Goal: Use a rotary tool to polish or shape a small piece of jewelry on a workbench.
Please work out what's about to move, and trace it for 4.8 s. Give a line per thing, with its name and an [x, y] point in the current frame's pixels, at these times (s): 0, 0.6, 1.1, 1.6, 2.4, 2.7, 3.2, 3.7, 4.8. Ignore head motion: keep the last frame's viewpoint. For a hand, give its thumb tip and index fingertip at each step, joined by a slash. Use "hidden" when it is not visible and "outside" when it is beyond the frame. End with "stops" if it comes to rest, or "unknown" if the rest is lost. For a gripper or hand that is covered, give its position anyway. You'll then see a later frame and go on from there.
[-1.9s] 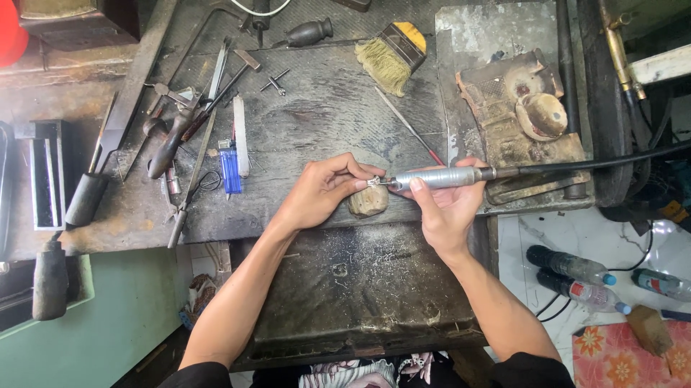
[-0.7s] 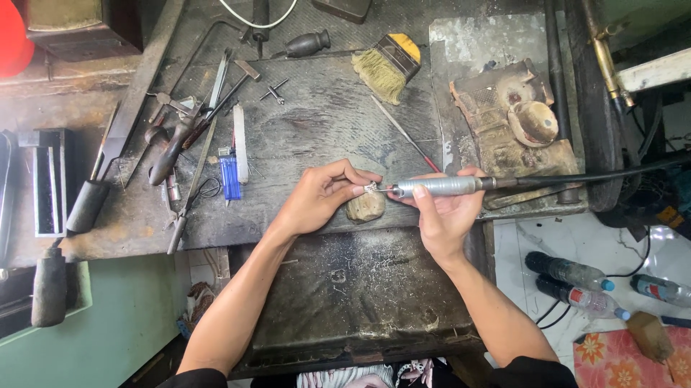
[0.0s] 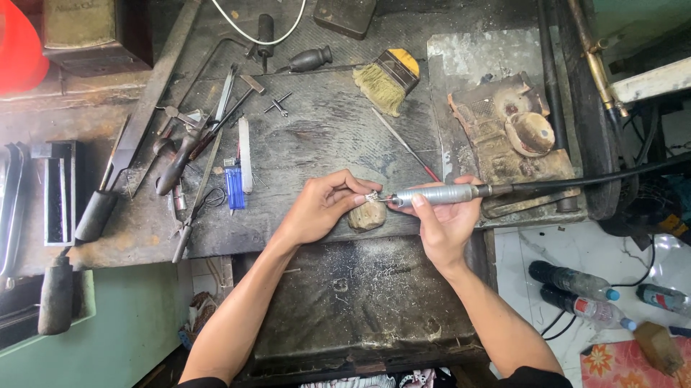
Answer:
silver rotary tool handpiece: [439, 195] [441, 195] [453, 190] [443, 179] [443, 179] [443, 179] [438, 176] [469, 188] [439, 194]
left hand: [363, 200]/[367, 195] [366, 198]/[370, 190] [368, 199]/[371, 181] [361, 197]/[356, 170] [368, 202]/[363, 173] [366, 202]/[362, 174] [365, 197]/[365, 172] [363, 197]/[371, 183] [363, 198]/[364, 191]
right hand: [416, 199]/[455, 181] [416, 197]/[455, 180] [440, 196]/[470, 173] [474, 336]/[480, 297] [523, 357]/[532, 346] [477, 359]/[480, 363] [417, 186]/[427, 164] [445, 184]/[489, 186] [420, 193]/[455, 180]

